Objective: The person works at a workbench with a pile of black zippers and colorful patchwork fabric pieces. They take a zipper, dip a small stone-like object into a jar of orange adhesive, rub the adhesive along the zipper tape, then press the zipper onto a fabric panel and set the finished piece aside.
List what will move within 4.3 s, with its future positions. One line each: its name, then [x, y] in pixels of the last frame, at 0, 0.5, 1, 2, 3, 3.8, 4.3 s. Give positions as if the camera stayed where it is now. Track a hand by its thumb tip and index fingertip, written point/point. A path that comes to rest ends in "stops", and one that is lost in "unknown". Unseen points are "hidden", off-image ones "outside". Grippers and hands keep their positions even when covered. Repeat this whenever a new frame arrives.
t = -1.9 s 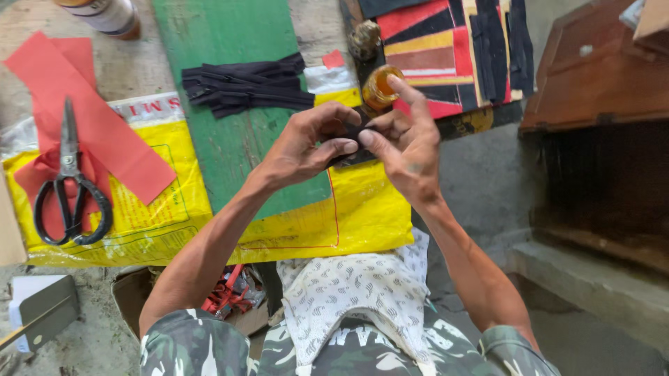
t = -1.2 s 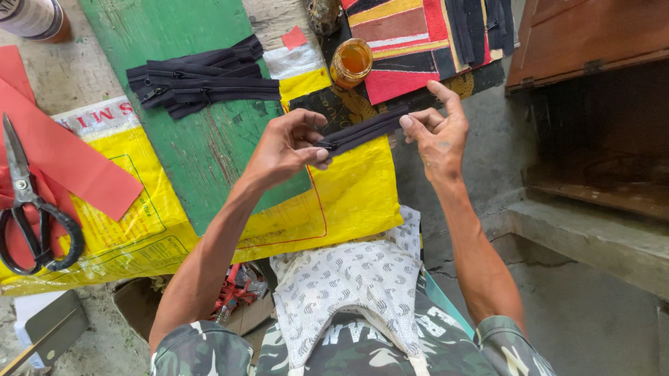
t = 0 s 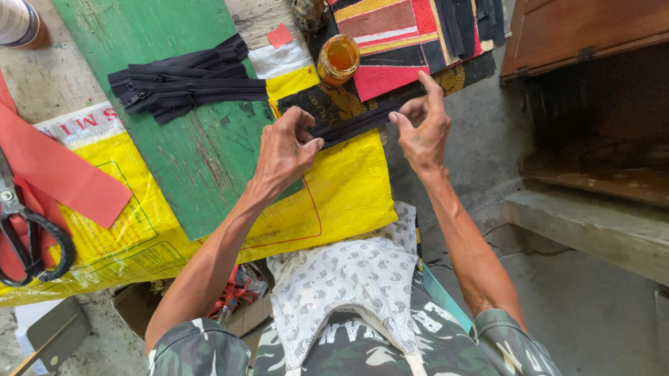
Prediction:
left hand: [320, 142]/[310, 123] [315, 139]/[307, 123] [319, 141]/[309, 123] [323, 144]/[314, 129] [324, 130]/[315, 107] [328, 133]/[321, 104] [327, 133]/[321, 105]
right hand: [392, 115]/[421, 71] [366, 122]/[407, 83] [343, 133]/[398, 82] [349, 129]/[395, 77] [380, 121]/[425, 72] [387, 52]/[355, 39] [340, 63]/[348, 17]

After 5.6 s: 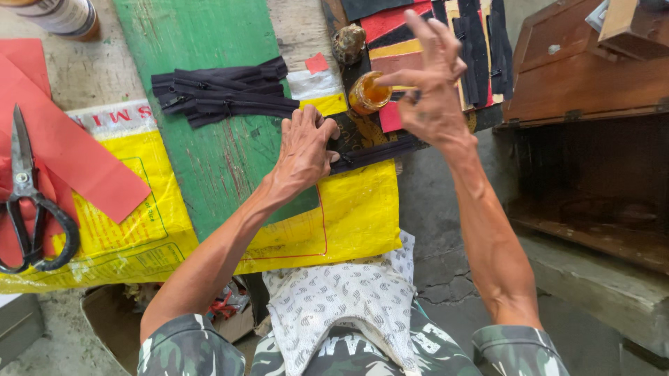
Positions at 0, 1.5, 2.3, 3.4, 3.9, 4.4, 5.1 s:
right hand: [410, 96]/[380, 85] [390, 200]/[413, 148] [384, 198]/[395, 153] [360, 209]/[346, 172] [355, 212]/[343, 171] stops

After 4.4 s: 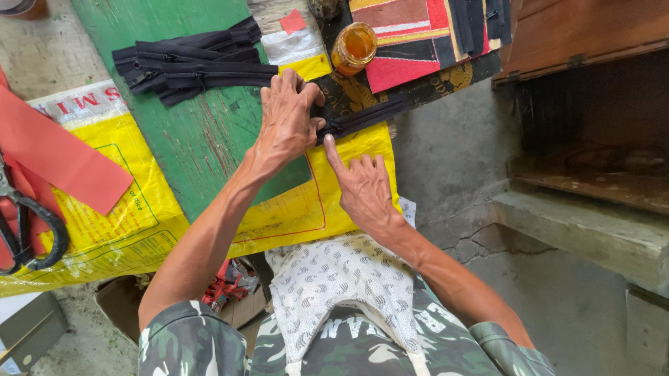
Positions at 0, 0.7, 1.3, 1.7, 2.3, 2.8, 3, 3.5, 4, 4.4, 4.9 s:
right hand: [351, 181]/[330, 139] [352, 183]/[333, 138] [393, 53]/[372, 52] [453, 65]/[432, 65] [417, 126]/[399, 104] [424, 135]/[403, 104] [424, 139]/[403, 108] [408, 148]/[387, 119] [393, 150]/[374, 126] [372, 163]/[352, 135] [354, 173]/[334, 140]

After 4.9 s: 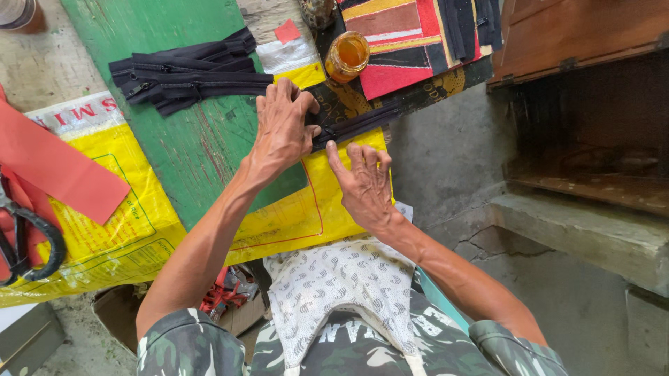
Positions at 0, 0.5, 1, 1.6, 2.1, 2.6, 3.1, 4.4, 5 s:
black zipper: [355, 125] [355, 126] [355, 126] [355, 124] [341, 132] [338, 132] [339, 134] [351, 129] [352, 128]
left hand: [318, 134]/[314, 109] [319, 135]/[314, 110] [319, 134]/[314, 110] [316, 132]/[315, 114] [313, 136]/[315, 131] [316, 135]/[315, 124] [319, 135]/[327, 117] [318, 144]/[315, 136] [323, 142]/[315, 137]
right hand: [350, 179]/[329, 147] [349, 179]/[327, 146] [341, 188]/[326, 137] [345, 192]/[324, 144] [357, 147]/[340, 103] [354, 132]/[346, 92] [347, 138]/[336, 81] [378, 123]/[409, 93] [380, 123]/[410, 93]

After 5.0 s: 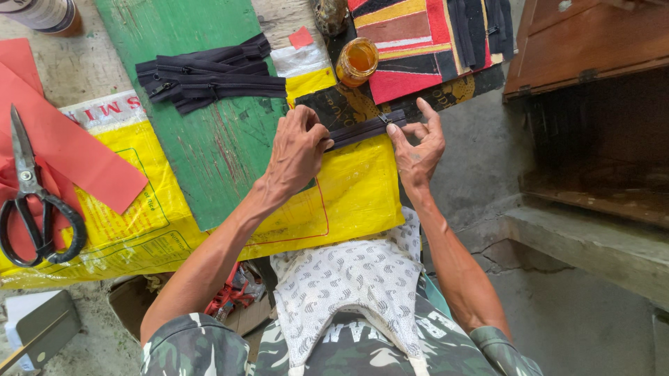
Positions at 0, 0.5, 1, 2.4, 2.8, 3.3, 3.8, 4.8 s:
left hand: [332, 144]/[324, 139] [316, 156]/[354, 132] [326, 153]/[362, 143] stops
right hand: [388, 127]/[420, 98] [400, 118]/[435, 84] [400, 118]/[435, 84] [420, 66]/[392, 44] [415, 125]/[434, 84] [419, 90]/[411, 58] [392, 85]/[364, 65] [412, 81]/[381, 56]

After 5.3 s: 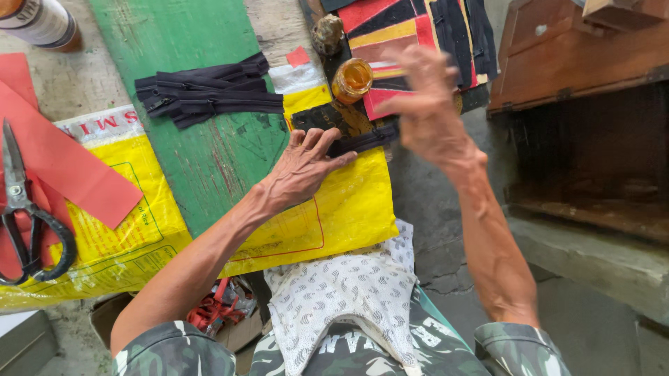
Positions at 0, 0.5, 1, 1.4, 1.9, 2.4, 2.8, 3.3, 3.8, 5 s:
left hand: [320, 167]/[356, 154] [316, 167]/[357, 150] [315, 162]/[350, 130] [313, 158]/[331, 112] [317, 162]/[323, 108] [314, 160]/[323, 108] [307, 152]/[320, 103] [311, 151]/[321, 102] [312, 145]/[322, 103] [316, 155]/[323, 105]
right hand: [408, 107]/[380, 112] [380, 193]/[396, 143] [377, 190]/[391, 139] [376, 193]/[380, 144] [370, 194]/[373, 146] [362, 195]/[356, 152] [363, 194]/[360, 151] [354, 199]/[339, 158] [346, 204]/[329, 162] [415, 170]/[395, 135]

